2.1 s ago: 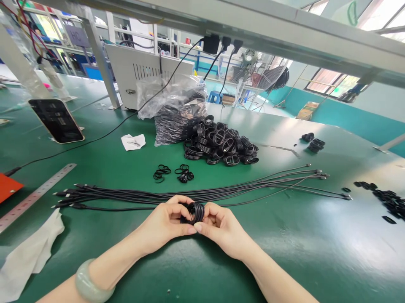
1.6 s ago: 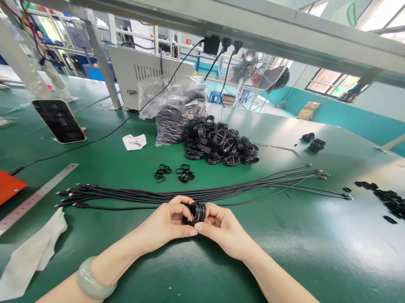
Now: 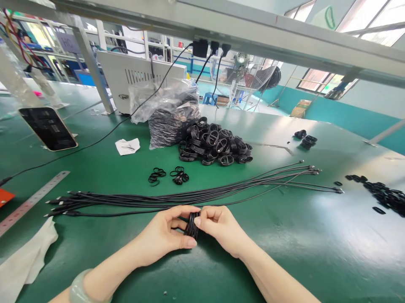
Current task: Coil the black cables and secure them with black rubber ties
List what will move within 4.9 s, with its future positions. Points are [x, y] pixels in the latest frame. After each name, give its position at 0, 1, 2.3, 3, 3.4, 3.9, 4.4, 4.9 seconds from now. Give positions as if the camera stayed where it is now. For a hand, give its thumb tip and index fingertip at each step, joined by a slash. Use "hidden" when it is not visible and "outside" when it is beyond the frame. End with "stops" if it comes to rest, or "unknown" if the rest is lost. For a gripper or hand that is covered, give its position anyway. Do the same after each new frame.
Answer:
coiled black cable: [192, 226] [190, 224] [186, 220] [187, 225] [192, 225] [191, 220] [193, 222] [193, 230]
left hand: [197, 244]/[200, 211] [194, 240]/[197, 210] [196, 234]/[196, 205] [196, 245]/[198, 209] [199, 244]/[191, 213] [197, 241]/[199, 224] [186, 216]/[198, 207] [184, 226]/[198, 221]
right hand: [194, 217]/[208, 227] [190, 221]/[200, 231] [195, 220]/[193, 226] [201, 209]/[203, 210] [200, 215]/[191, 212] [194, 214]/[202, 228] [209, 198]/[204, 199] [210, 219]/[212, 222]

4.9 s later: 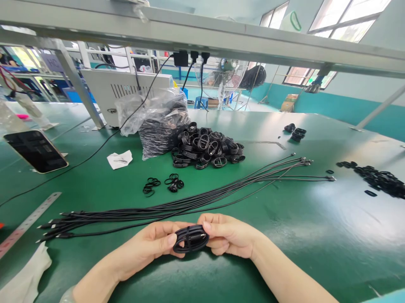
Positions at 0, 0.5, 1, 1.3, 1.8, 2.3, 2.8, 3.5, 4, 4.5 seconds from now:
coiled black cable: [190, 238] [190, 245] [191, 240] [190, 239] [185, 228] [186, 226] [187, 230] stops
left hand: [181, 235]/[196, 228] [182, 231]/[181, 250] [181, 224]/[188, 239] [181, 220]/[178, 248] [175, 220]/[189, 211] [192, 244]/[188, 204] [192, 245]/[191, 212] [194, 247]/[189, 215] [194, 245]/[191, 210] [195, 246]/[194, 213]
right hand: [206, 225]/[209, 227] [203, 230]/[210, 234] [205, 229]/[204, 240] [205, 227]/[206, 237] [187, 251]/[194, 244] [193, 219]/[194, 224] [188, 229]/[198, 233] [187, 231]/[200, 235] [186, 230]/[197, 233] [197, 217]/[197, 225]

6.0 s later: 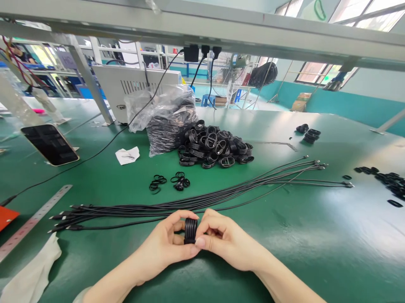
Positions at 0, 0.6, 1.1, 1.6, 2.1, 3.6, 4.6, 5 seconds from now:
coiled black cable: [190, 231] [186, 235] [191, 239] [192, 236] [191, 228] [195, 233] [193, 229] [190, 233]
left hand: [201, 248]/[198, 218] [189, 249]/[193, 215] [185, 240]/[196, 206] [187, 236]/[196, 207] [199, 250]/[197, 205] [198, 255]/[202, 215] [201, 245]/[199, 210] [197, 241]/[202, 215]
right hand: [194, 242]/[200, 245] [202, 219]/[205, 227] [205, 225]/[197, 233] [197, 239]/[194, 232] [189, 248]/[193, 230] [194, 247]/[207, 241] [199, 216]/[203, 240] [183, 267]/[185, 213]

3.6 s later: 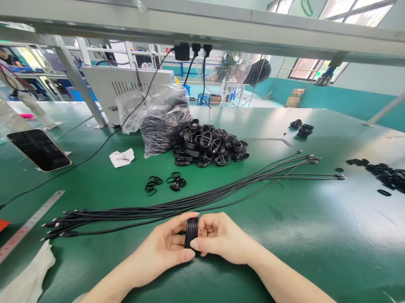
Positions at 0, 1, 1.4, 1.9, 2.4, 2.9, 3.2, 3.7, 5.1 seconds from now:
coiled black cable: [192, 233] [189, 229] [187, 233] [185, 234] [179, 234] [184, 231] [187, 226] [190, 234] hidden
left hand: [195, 254]/[198, 215] [197, 244]/[195, 209] [194, 240]/[198, 214] [192, 228]/[199, 214] [179, 212]/[189, 210] [187, 226]/[191, 207] [196, 242]/[196, 217] [199, 253]/[202, 233] [152, 192]/[154, 189]
right hand: [190, 247]/[204, 240] [195, 216]/[200, 239] [181, 267]/[181, 213] [172, 272]/[179, 205] [188, 246]/[181, 223] [200, 217]/[194, 212] [199, 223]/[182, 207] [198, 221]/[183, 217] [160, 141]/[161, 141]

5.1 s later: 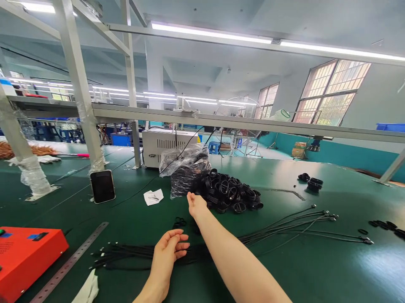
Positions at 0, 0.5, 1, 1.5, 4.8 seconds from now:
long black cable: hidden hidden [224, 245] [240, 230] [252, 288]
left hand: [182, 231]/[182, 228] [172, 224]/[171, 220] [162, 255]/[162, 244] outside/[208, 299] unknown
right hand: [189, 183]/[188, 184] [196, 254]/[190, 251] [214, 234]/[206, 229] [190, 253]/[193, 259] outside/[207, 300]

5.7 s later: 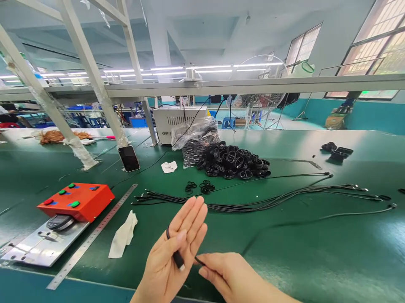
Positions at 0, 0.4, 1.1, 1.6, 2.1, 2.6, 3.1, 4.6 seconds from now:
long black cable: [248, 247] [270, 262] [201, 241] [195, 254] [173, 247] [251, 280] [260, 266] [194, 279]
right hand: [203, 266]/[197, 274] [211, 286]/[213, 282] [209, 246]/[196, 248] [198, 235]/[193, 246] unknown

